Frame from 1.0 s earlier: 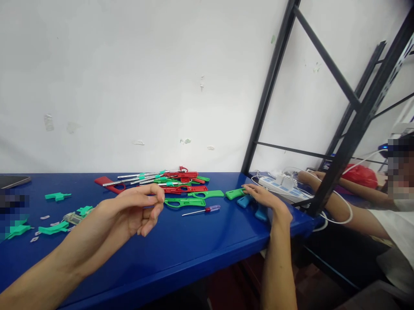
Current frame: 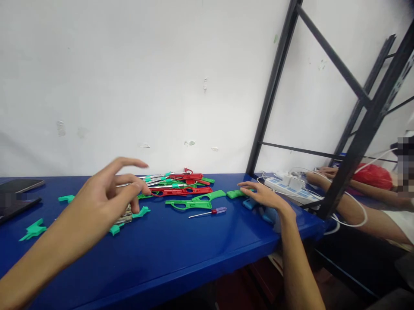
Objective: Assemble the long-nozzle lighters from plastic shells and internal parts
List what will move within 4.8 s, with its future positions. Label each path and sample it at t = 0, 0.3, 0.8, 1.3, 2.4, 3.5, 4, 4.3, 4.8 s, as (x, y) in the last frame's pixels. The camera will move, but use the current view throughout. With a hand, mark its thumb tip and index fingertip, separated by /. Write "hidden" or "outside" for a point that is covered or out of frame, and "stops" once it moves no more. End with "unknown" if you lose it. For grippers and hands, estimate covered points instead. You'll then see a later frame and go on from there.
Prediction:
red lighter shell half: (176, 192) (176, 192) (176, 192) (168, 192) (157, 186) (173, 155) (165, 217) (166, 239) (167, 246)
left hand: (149, 185)/(148, 179) (113, 172)/(109, 156) (84, 166)/(77, 164) (88, 166)/(90, 162) (104, 217)/(106, 220) (122, 198)/(123, 198) (112, 181)/(117, 174) (126, 184)/(132, 180) (130, 187)/(138, 181)
right hand: (239, 189)/(237, 187) (223, 189)/(222, 182) (197, 189)/(195, 184) (177, 197)/(175, 190) (167, 197)/(168, 191) (168, 175)/(172, 170) (185, 228)/(177, 220) (187, 239)/(182, 228) (187, 235)/(177, 229)

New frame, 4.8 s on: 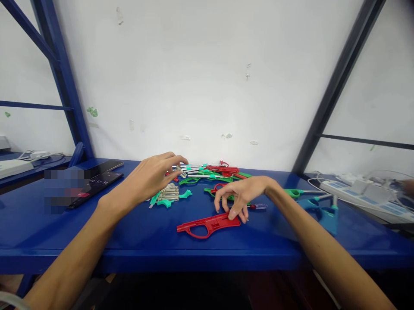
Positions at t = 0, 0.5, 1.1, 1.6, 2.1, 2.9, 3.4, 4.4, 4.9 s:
metal nozzle tube with teal slider and wires: hidden hidden hidden hidden hidden (203, 166) (202, 166) (198, 169) (184, 210)
small clear gas tank: (177, 169) (179, 169) (192, 176) (197, 182) (199, 189) stops
left hand: (181, 171)/(186, 167) (180, 170)/(186, 168) (197, 179)/(199, 174) (163, 159)/(163, 151) (147, 178)/(145, 177) (147, 180)/(145, 183) (143, 178)/(144, 180) (171, 196)/(179, 169) (166, 218)/(177, 221)
right hand: (230, 221)/(218, 214) (220, 198)/(212, 186) (203, 191)/(194, 183) (200, 188)/(204, 192) (214, 175)/(213, 173) (208, 164)/(207, 160) (207, 167)/(206, 162) (209, 167)/(200, 169) (191, 225)/(182, 198)

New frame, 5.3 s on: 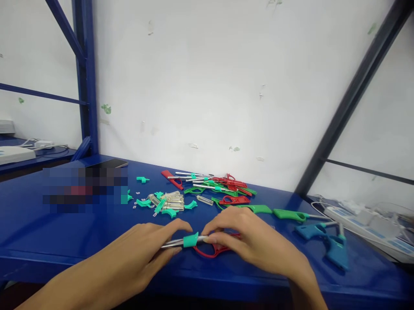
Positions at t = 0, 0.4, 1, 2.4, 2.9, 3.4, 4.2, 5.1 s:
red lighter shell half: (217, 246) (217, 246) (217, 246) (211, 248) (210, 244) (211, 238) (210, 232) (209, 237)
metal nozzle tube with teal slider and wires: (188, 241) (184, 231) (178, 230) (174, 247) (174, 247) (174, 240) (175, 229) (173, 230)
left hand: (179, 249)/(190, 238) (180, 236)/(188, 233) (177, 232)/(184, 229) (170, 249)/(177, 251) (171, 250)/(176, 253) (171, 246)/(173, 245) (171, 232)/(178, 230) (174, 232)/(179, 229)
right hand: (205, 237)/(198, 242) (203, 239)/(197, 231) (200, 233)/(197, 232) (199, 239)/(203, 246) (195, 257)/(201, 247) (201, 243)/(199, 241) (198, 239)/(195, 231) (195, 256)/(191, 234)

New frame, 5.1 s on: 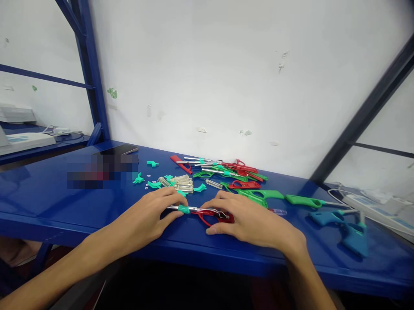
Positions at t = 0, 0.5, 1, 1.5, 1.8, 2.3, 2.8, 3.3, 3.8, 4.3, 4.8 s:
left hand: (184, 211)/(189, 209) (180, 206)/(192, 211) (169, 207)/(193, 208) (166, 210)/(193, 208) (166, 210)/(194, 210) (170, 207)/(194, 206) (185, 208)/(191, 208) (185, 209)/(190, 208) (184, 206)/(194, 212) (184, 205)/(192, 216) (169, 213)/(196, 204)

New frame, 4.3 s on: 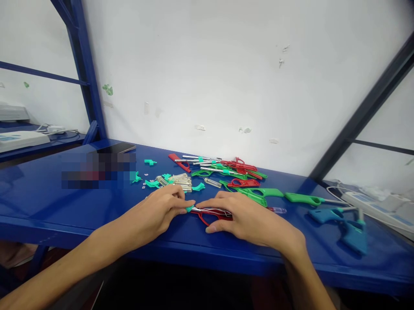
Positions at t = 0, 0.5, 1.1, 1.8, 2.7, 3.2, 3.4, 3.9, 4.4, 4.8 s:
red lighter shell half: (217, 215) (217, 215) (217, 217) (216, 218) (229, 223) stops
left hand: (182, 205)/(191, 215) (167, 212)/(194, 203) (188, 210)/(194, 216) (187, 209)/(186, 213) (187, 211)/(190, 210) (189, 215)/(199, 219) (190, 216)/(199, 219) (188, 215)/(199, 217) stops
right hand: (205, 231)/(194, 209) (204, 230)/(195, 210) (204, 230)/(192, 213) (204, 231)/(189, 214) (236, 220)/(229, 206) (228, 222)/(231, 222) (227, 221)/(231, 221) (227, 211)/(228, 212) (225, 221)/(221, 218) (223, 222)/(217, 216)

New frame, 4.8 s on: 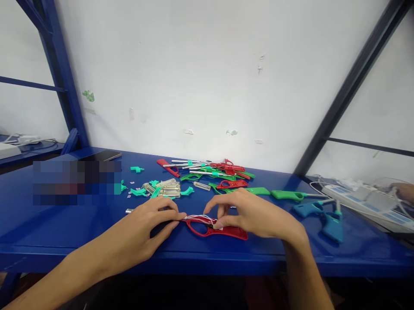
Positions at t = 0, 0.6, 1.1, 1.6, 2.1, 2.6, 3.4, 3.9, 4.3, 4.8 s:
right hand: (211, 226)/(205, 220) (208, 226)/(202, 218) (210, 231)/(216, 230) (210, 227)/(217, 230) (212, 225)/(218, 227) (212, 226)/(215, 228) (215, 227)/(218, 232) (209, 221)/(214, 228) (219, 221)/(213, 226) (215, 221)/(213, 228)

